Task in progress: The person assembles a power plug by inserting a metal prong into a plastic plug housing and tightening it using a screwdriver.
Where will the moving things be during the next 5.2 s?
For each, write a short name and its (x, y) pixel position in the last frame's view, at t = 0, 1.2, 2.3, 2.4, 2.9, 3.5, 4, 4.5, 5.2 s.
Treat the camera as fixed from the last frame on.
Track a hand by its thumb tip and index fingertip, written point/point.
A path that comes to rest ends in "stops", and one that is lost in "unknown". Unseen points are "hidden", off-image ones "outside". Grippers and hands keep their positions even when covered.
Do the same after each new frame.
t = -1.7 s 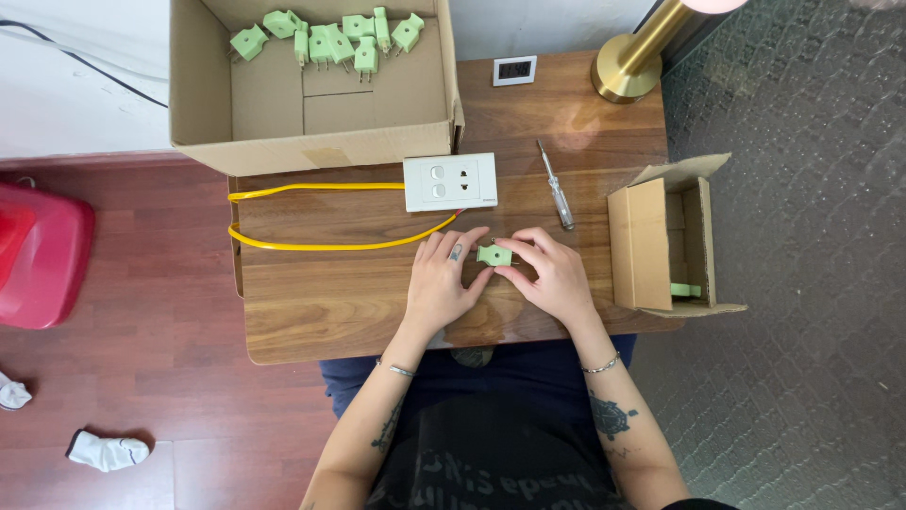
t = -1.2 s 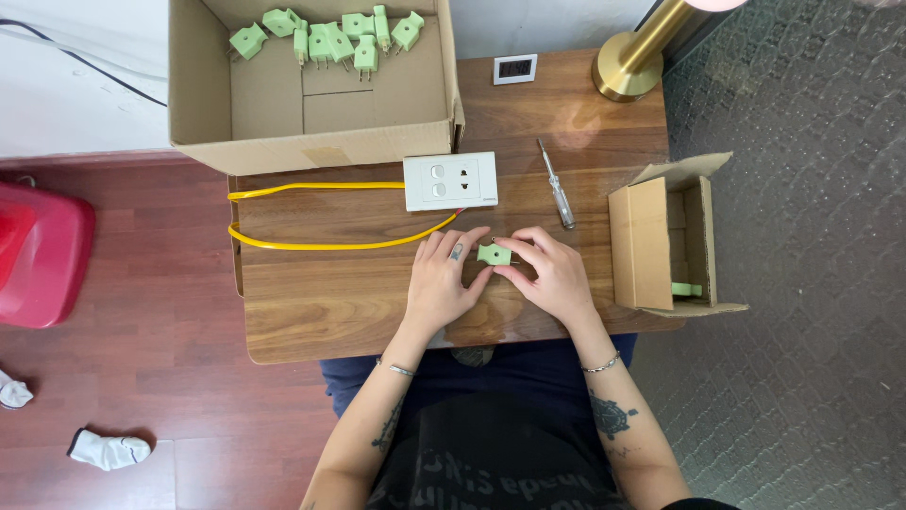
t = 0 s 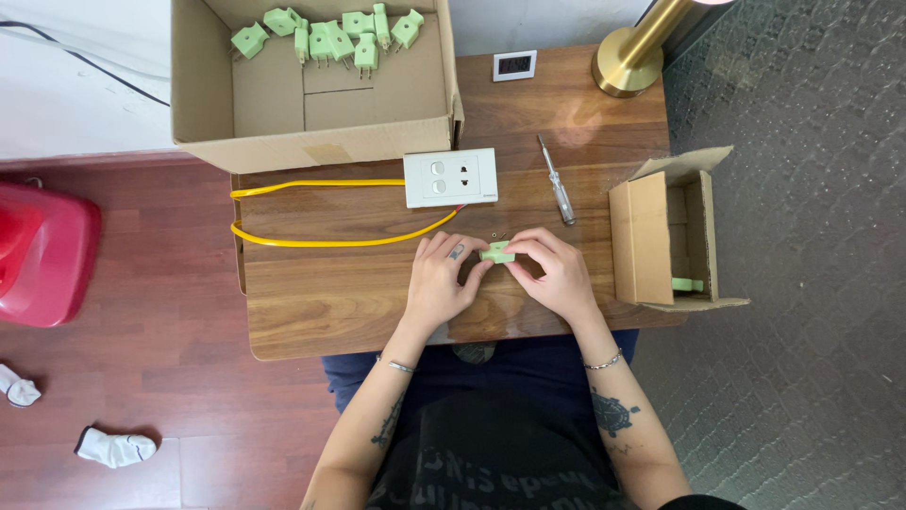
light green power plug: (497, 252) (496, 255) (495, 255) (495, 256) (498, 256) (500, 256) (498, 258) (495, 259) (484, 231)
left hand: (492, 263)/(488, 252) (466, 253)/(492, 243) (468, 251)/(466, 248) (468, 251)/(465, 249) (483, 261)/(484, 259) (491, 264)/(491, 257) (485, 271)/(493, 257) (489, 276)/(493, 257) (481, 244)/(482, 231)
right hand: (507, 259)/(505, 252) (501, 265)/(507, 259) (499, 266)/(502, 247) (500, 265)/(502, 247) (500, 265)/(501, 247) (500, 265)/(502, 247) (500, 267)/(500, 247) (521, 249)/(516, 229) (506, 235)/(504, 232)

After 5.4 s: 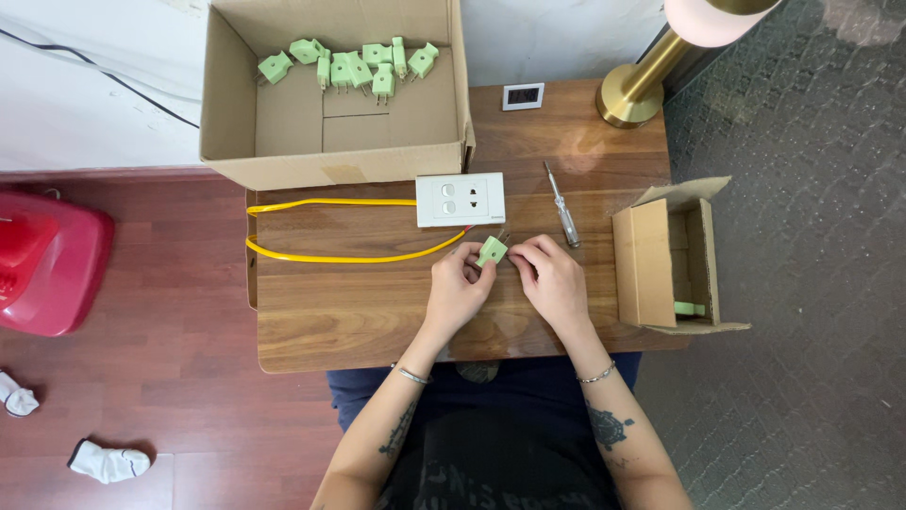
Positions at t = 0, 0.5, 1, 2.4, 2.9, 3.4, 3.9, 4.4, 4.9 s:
clear-handled screwdriver: (562, 207) (562, 207) (562, 207) (565, 208) (549, 273) (539, 281) (537, 278) stops
right hand: (513, 255)/(511, 256) (510, 256)/(510, 259) (502, 260)/(506, 262) (562, 225)/(575, 227) (559, 284)/(556, 273) (550, 291)/(543, 285) (538, 287)/(545, 281) (542, 282)/(536, 264) (539, 282)/(535, 258)

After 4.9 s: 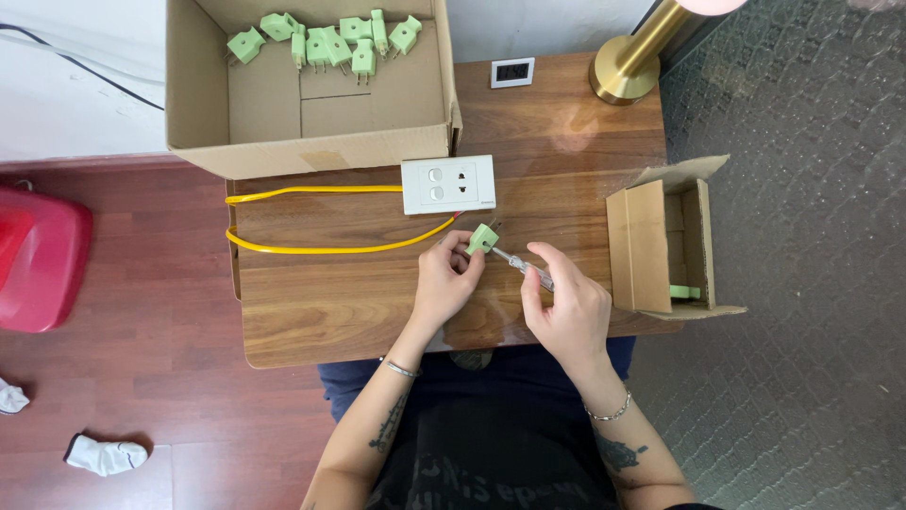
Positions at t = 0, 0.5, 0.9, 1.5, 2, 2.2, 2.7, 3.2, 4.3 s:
right hand: (531, 271)/(526, 247) (531, 279)/(530, 269) (520, 273)/(527, 258) (527, 269)/(526, 253) (523, 273)/(527, 271) (517, 274)/(529, 280) (524, 277)/(528, 273) (521, 274)/(526, 261) (516, 277)/(521, 273)

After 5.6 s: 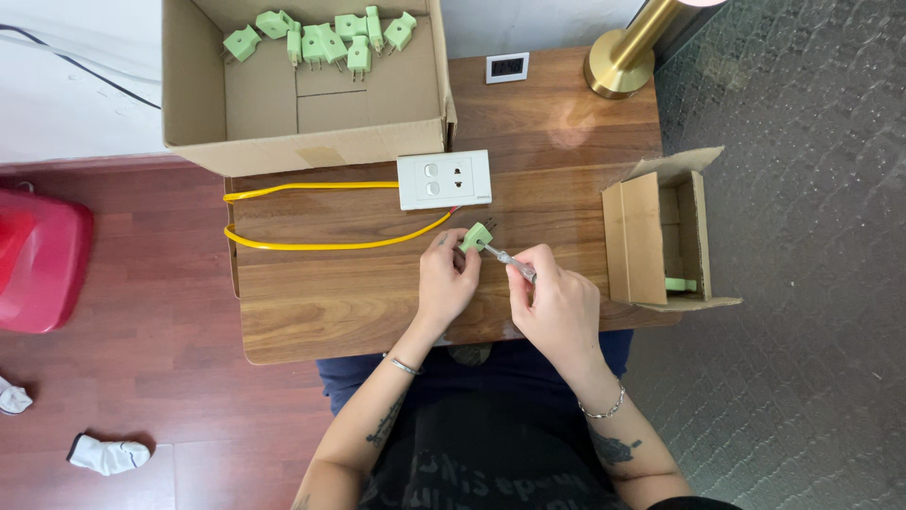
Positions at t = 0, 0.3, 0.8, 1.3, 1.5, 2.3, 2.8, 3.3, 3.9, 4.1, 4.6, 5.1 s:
light green power plug: (476, 237) (475, 236) (474, 233) (474, 229) (476, 230) (474, 235) (546, 246) (728, 255) hidden hidden hidden hidden
clear-handled screwdriver: (511, 261) (510, 260) (516, 256) (563, 218) (561, 208) (544, 205) stops
left hand: (469, 251)/(471, 239) (468, 251)/(471, 239) (468, 249)/(472, 235) (472, 242)/(469, 229) (474, 242)/(470, 230) (473, 246)/(471, 234) (549, 255)/(545, 239) (716, 270)/(725, 244) (663, 268)/(671, 271) (661, 273)/(668, 275) (654, 279)/(663, 278) (659, 270)/(671, 271)
right hand: (510, 269)/(521, 269) (507, 264)/(523, 267) (516, 261)/(529, 263) (567, 232)/(576, 226) (560, 221)/(569, 222) (543, 213)/(552, 213) (567, 205)/(561, 206) (575, 210)/(572, 209) stops

